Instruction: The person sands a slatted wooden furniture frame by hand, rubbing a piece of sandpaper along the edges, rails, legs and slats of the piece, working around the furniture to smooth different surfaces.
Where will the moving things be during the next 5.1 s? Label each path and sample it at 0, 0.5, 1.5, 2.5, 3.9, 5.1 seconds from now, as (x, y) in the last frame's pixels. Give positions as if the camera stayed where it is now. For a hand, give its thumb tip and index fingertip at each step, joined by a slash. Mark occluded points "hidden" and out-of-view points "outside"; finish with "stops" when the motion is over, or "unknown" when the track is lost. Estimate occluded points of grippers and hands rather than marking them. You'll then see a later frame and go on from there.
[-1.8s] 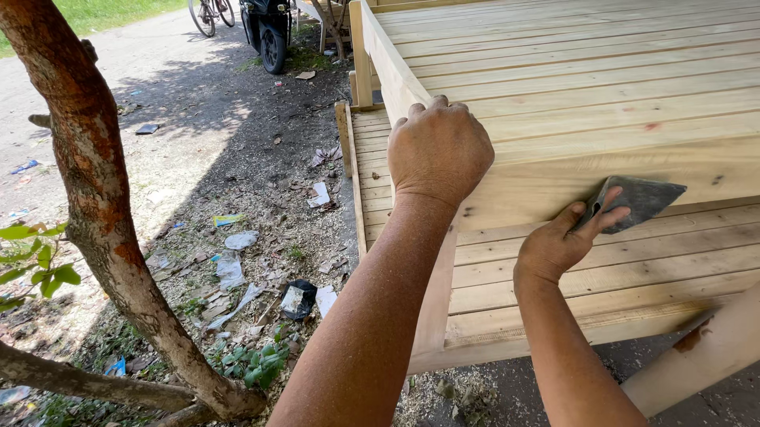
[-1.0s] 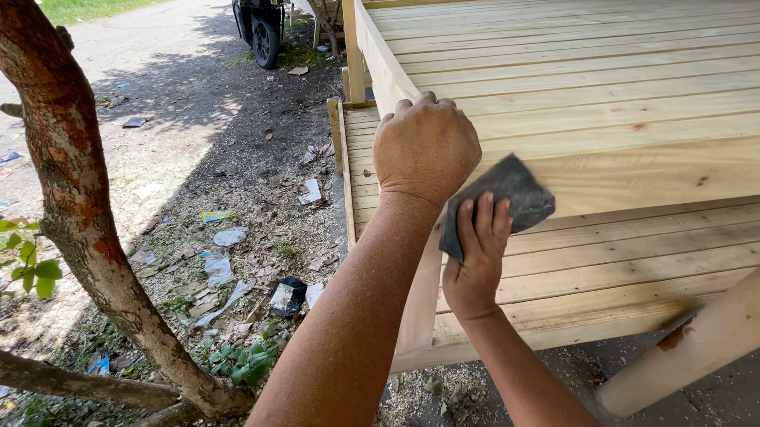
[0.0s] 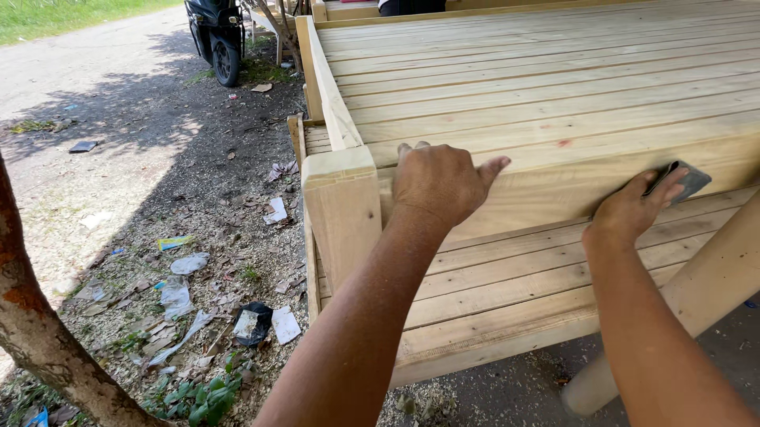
dark gray sandpaper piece: (677, 183) (707, 180) (729, 183) (704, 182) (631, 138) (545, 182)
left hand: (508, 163)/(450, 196) (557, 176)/(494, 188) (566, 173)/(500, 178) (566, 173)/(501, 178) (520, 170)/(478, 188) (521, 229)/(497, 220)
right hand: (647, 172)/(685, 165) (686, 175)/(708, 179) (732, 162)/(720, 160) (714, 172)/(696, 164) (578, 168)/(580, 142) (524, 205)/(518, 198)

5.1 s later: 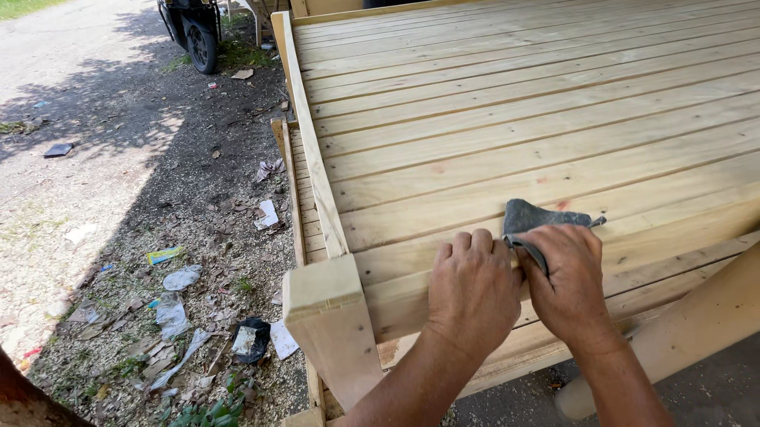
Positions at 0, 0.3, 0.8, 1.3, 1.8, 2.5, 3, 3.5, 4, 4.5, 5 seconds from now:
dark gray sandpaper piece: (540, 225) (544, 252) (554, 261) (664, 249) (740, 243) (679, 296) (696, 306) (698, 300) (621, 207) (585, 173) (640, 275)
left hand: (516, 277)/(492, 266) (485, 322)/(461, 311) (397, 253)/(388, 262) (450, 252)/(444, 247) (528, 225)/(518, 218) (528, 237)/(524, 206) (537, 238)/(530, 207) (537, 240)/(530, 209) (588, 177)/(619, 205) (592, 180)/(583, 192) (695, 300)/(692, 297)
right hand: (520, 249)/(513, 239) (516, 285)/(514, 273) (519, 288)/(512, 273) (616, 266)/(609, 251) (679, 250)/(724, 237) (621, 304)/(654, 283) (638, 312)/(674, 290) (636, 313)/(676, 287) (669, 203)/(645, 208) (687, 178)/(717, 175) (721, 118)/(709, 115)

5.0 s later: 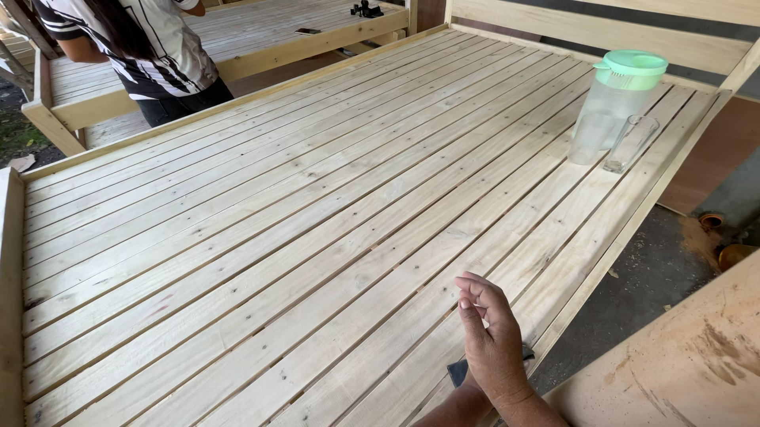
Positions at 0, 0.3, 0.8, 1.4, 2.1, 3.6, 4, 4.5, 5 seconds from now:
dark gray sandpaper piece: (465, 370) (444, 401) (444, 393) (283, 425) (275, 400) (304, 338) (262, 378) outside (173, 424)
left hand: (504, 389)/(503, 379) (498, 399)/(497, 385) outside/(491, 404) (309, 413)/(326, 383) (254, 384)/(268, 377) outside outside outside outside
right hand: (461, 293)/(456, 279) (451, 299)/(442, 285) (462, 294)/(446, 288) (405, 325)/(393, 332) (306, 364)/(292, 353) (303, 373)/(275, 352) (272, 407)/(229, 399) outside outside

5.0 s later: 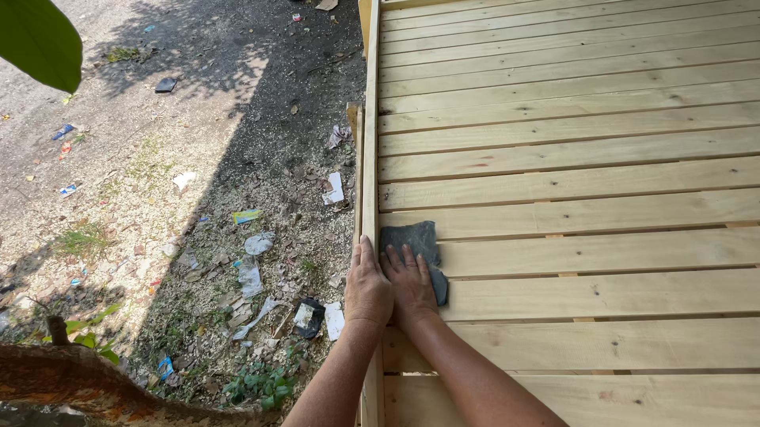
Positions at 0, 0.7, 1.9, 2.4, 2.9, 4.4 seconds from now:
dark gray sandpaper piece: (413, 257) (434, 283) (431, 316) (428, 346) (430, 350) (400, 269)
left hand: (375, 264)/(359, 235) (410, 259)/(398, 231) (389, 248)/(397, 235) (387, 248)/(395, 237) (390, 246)/(396, 236) (382, 210)/(396, 211)
right hand: (380, 296)/(381, 252) (394, 312)/(395, 273) (404, 350)/(392, 312) (411, 380)/(392, 339) (406, 391)/(390, 352) (385, 283)/(381, 262)

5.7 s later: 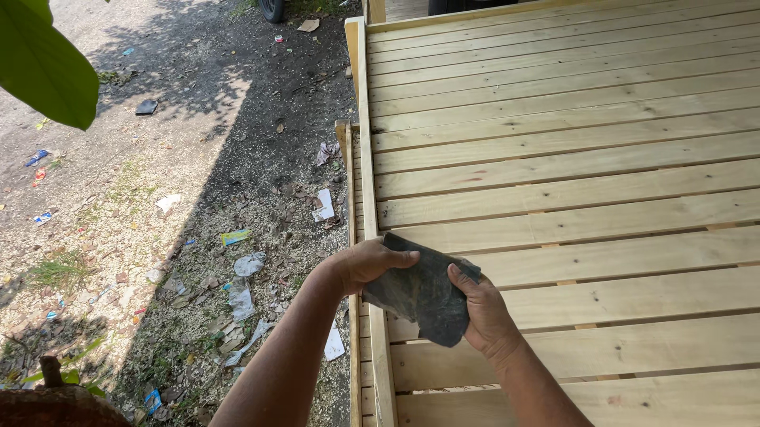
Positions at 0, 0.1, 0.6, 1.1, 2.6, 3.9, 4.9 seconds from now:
dark gray sandpaper piece: (422, 288) (429, 249) (379, 280) (385, 336) (432, 426) (395, 282) (389, 190)
left hand: (422, 254)/(418, 259) (419, 246)/(417, 241) (393, 318)/(387, 311) (398, 395)/(391, 389) outside (373, 303)/(394, 311) (382, 208)/(389, 214)
right hand: (457, 265)/(442, 259) (468, 259)/(462, 249) (441, 294)/(442, 272) (440, 291)/(441, 270) (509, 301)/(535, 278) (503, 272)/(539, 258) (514, 274)/(557, 265)

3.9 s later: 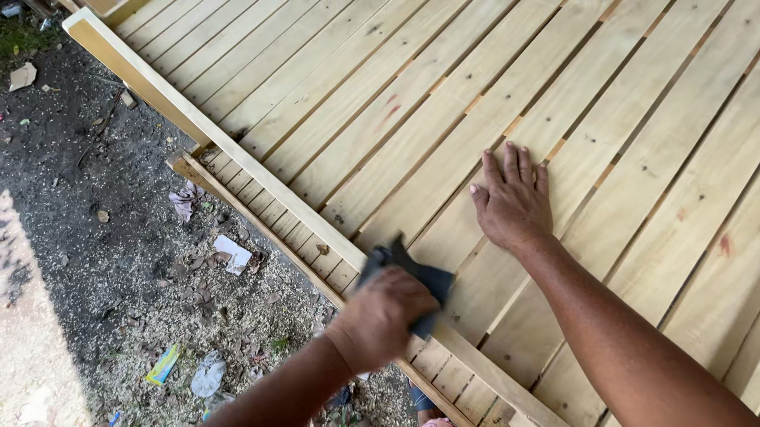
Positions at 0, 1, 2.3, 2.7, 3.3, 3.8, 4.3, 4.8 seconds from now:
dark gray sandpaper piece: (406, 280) (311, 195) (287, 170) (309, 190) (324, 130) (287, 116) (251, 151) (254, 130)
left hand: (403, 318)/(431, 308) (321, 218)/(334, 219) (295, 189)/(306, 185) (306, 215)/(323, 210) (312, 84)/(322, 83) (273, 126)/(295, 84) (229, 144)/(263, 142) (256, 130)/(262, 136)
right hand: (473, 185)/(489, 149) (479, 179)/(505, 143) (486, 156)/(511, 126) (489, 160)/(513, 133) (342, 140)/(351, 149) (320, 96)/(312, 99) (404, 140)/(425, 116) (401, 131)/(421, 110)

